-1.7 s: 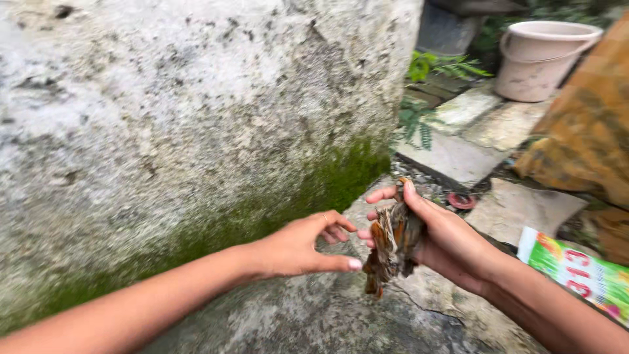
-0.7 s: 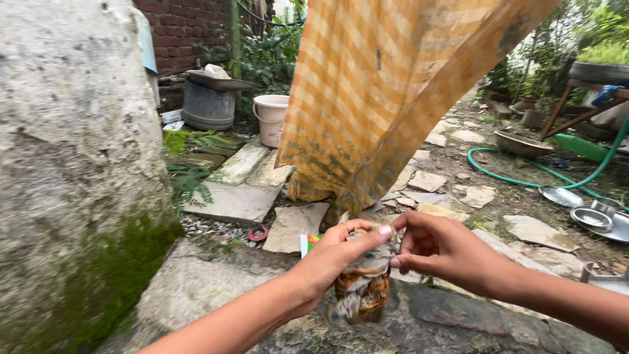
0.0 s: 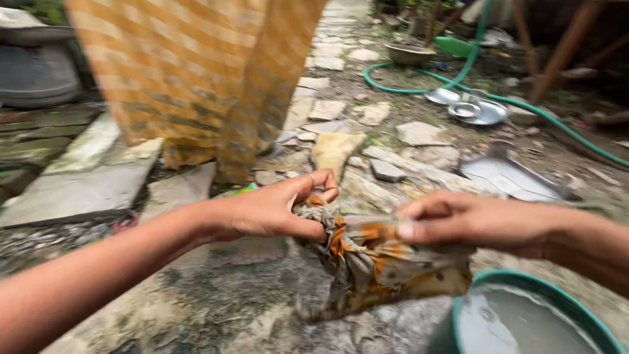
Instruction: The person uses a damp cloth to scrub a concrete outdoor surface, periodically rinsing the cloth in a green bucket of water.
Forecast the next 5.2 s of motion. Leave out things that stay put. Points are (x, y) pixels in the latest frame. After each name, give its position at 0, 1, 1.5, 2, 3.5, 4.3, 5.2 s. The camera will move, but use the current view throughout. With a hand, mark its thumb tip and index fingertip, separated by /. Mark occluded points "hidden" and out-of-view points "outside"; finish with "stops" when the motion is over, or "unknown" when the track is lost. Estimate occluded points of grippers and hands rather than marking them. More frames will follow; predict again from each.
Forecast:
orange and grey patterned cloth: (378, 264) (556, 338) (504, 317) (525, 337) outside outside (587, 346)
left hand: (329, 238)/(334, 209) outside/(527, 327) outside/(519, 323) (500, 307)/(454, 305) outside/(497, 343) outside/(585, 308) (552, 350)/(561, 302)
right hand: (404, 238)/(401, 243) outside/(566, 343) (545, 351)/(528, 301) (536, 337)/(535, 327) outside outside outside/(614, 345)

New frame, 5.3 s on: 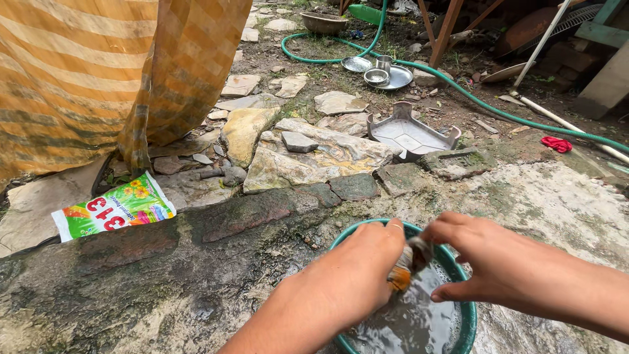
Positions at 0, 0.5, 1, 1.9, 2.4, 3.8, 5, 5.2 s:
orange and grey patterned cloth: (407, 264) (411, 265) (386, 292) (432, 227) (418, 244) (394, 287) (405, 287) (410, 292)
left hand: (381, 279)/(397, 225) (387, 240)/(400, 188) (367, 285)/(376, 229) (399, 259)/(393, 220) (433, 260)/(433, 202) (416, 308)/(403, 313) (412, 324)/(399, 324) (419, 343)/(394, 332)
right hand: (437, 299)/(428, 247) (406, 266)/(387, 192) (383, 306)/(378, 281) (497, 238)/(469, 190) (385, 310)/(361, 268) (402, 277)/(384, 247) (412, 275)/(376, 242) (406, 272)/(385, 252)

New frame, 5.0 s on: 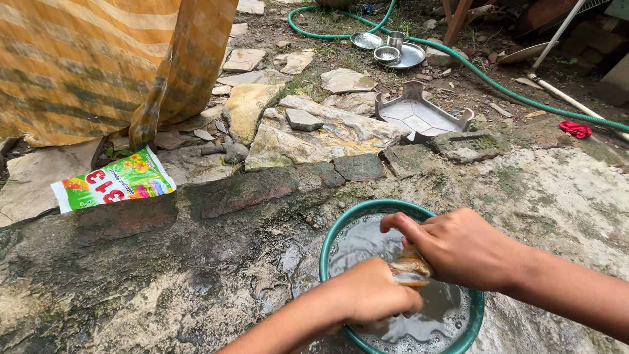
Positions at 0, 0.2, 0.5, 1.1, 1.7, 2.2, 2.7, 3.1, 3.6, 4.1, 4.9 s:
orange and grey patterned cloth: (410, 268) (416, 273) (419, 271) (413, 250) (374, 246) (115, 254) outside outside outside outside hidden
left hand: (416, 306)/(403, 305) (424, 326)/(398, 313) (429, 320)/(402, 313) (372, 245)/(393, 210) (362, 279)/(345, 266) (2, 292)/outside unknown
right hand: (418, 256)/(380, 222) (412, 253)/(390, 232) (412, 248)/(393, 229) (414, 292)/(405, 259) (374, 270)/(363, 224) (159, 256)/(183, 251) outside outside outside outside outside

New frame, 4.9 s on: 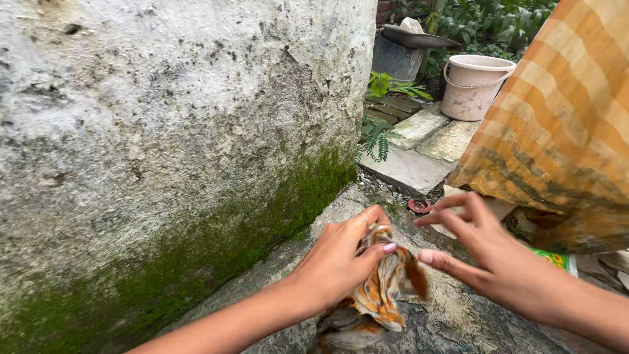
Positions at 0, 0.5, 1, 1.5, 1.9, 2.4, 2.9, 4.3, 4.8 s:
orange and grey patterned cloth: (378, 287) (370, 266) (353, 265) (372, 260) (380, 295) (358, 299) (272, 322) (234, 345) (355, 240)
left hand: (393, 246)/(385, 233) (331, 237)/(326, 227) (318, 214)/(304, 207) (298, 217)/(302, 214) (302, 304)/(314, 242) (297, 298)/(305, 260) (280, 276)/(284, 254) (283, 270)/(284, 254) (281, 269)/(281, 253)
right hand: (428, 261)/(423, 224) (409, 238)/(414, 236) (429, 265)/(440, 263) (458, 219)/(462, 226) (441, 267)/(439, 253) (376, 288)/(378, 265) (222, 319)/(220, 298) (246, 344)/(244, 316) (360, 239)/(370, 231)

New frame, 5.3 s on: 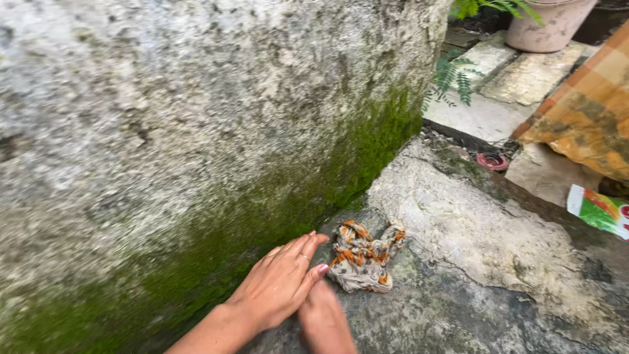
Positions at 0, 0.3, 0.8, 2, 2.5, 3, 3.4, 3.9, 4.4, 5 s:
orange and grey patterned cloth: (364, 256) (370, 232) (323, 279) (349, 284) (401, 273) (378, 279) (507, 274) (530, 299) (555, 328) (511, 335)
left hand: (322, 265)/(320, 236) (311, 279)/(309, 253) (302, 272)/(301, 247) (339, 298)/(337, 262) (340, 303)/(339, 266) (341, 303)/(344, 272) (351, 296)/(356, 268) (358, 297)/(363, 261) (411, 305)/(413, 272) (340, 296)/(344, 263)
right hand: (301, 289)/(300, 261) (387, 250)/(364, 219) (294, 304)/(280, 279) (345, 327)/(339, 326) (391, 312)/(367, 274) (388, 291)/(383, 276) (497, 290)/(518, 264) (289, 336)/(282, 310) (559, 350)/(572, 323) (336, 328)/(335, 300)

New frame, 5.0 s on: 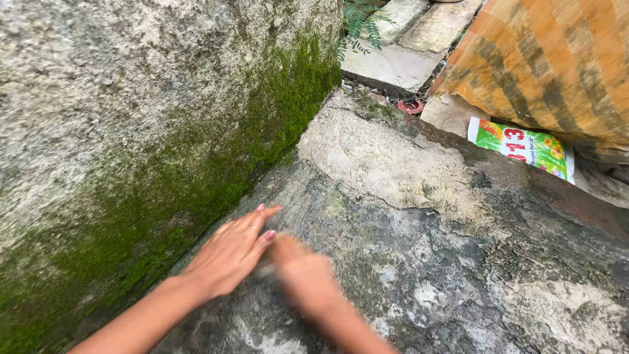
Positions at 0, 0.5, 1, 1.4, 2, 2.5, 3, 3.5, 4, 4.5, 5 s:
orange and grey patterned cloth: (422, 239) (393, 250) (252, 279) (455, 251) (254, 266) (415, 199) (401, 179) (387, 161) (243, 244) (379, 248) outside
left hand: (271, 231)/(277, 206) (323, 236)/(328, 212) (265, 247)/(272, 221) (296, 245)/(300, 221) (255, 247)/(261, 221) (290, 215)/(292, 195) (259, 211)/(260, 190) (266, 201)/(265, 181) (228, 221)/(236, 207) (391, 203)/(394, 196) outside/(625, 261)
right hand: (280, 265)/(275, 241) (390, 266)/(390, 239) (254, 314)/(246, 291) (453, 267)/(465, 236) (268, 298)/(249, 297) (411, 213)/(415, 190) (212, 283)/(197, 258) (380, 174)/(383, 158) (237, 275)/(232, 263) (404, 206)/(395, 186) outside

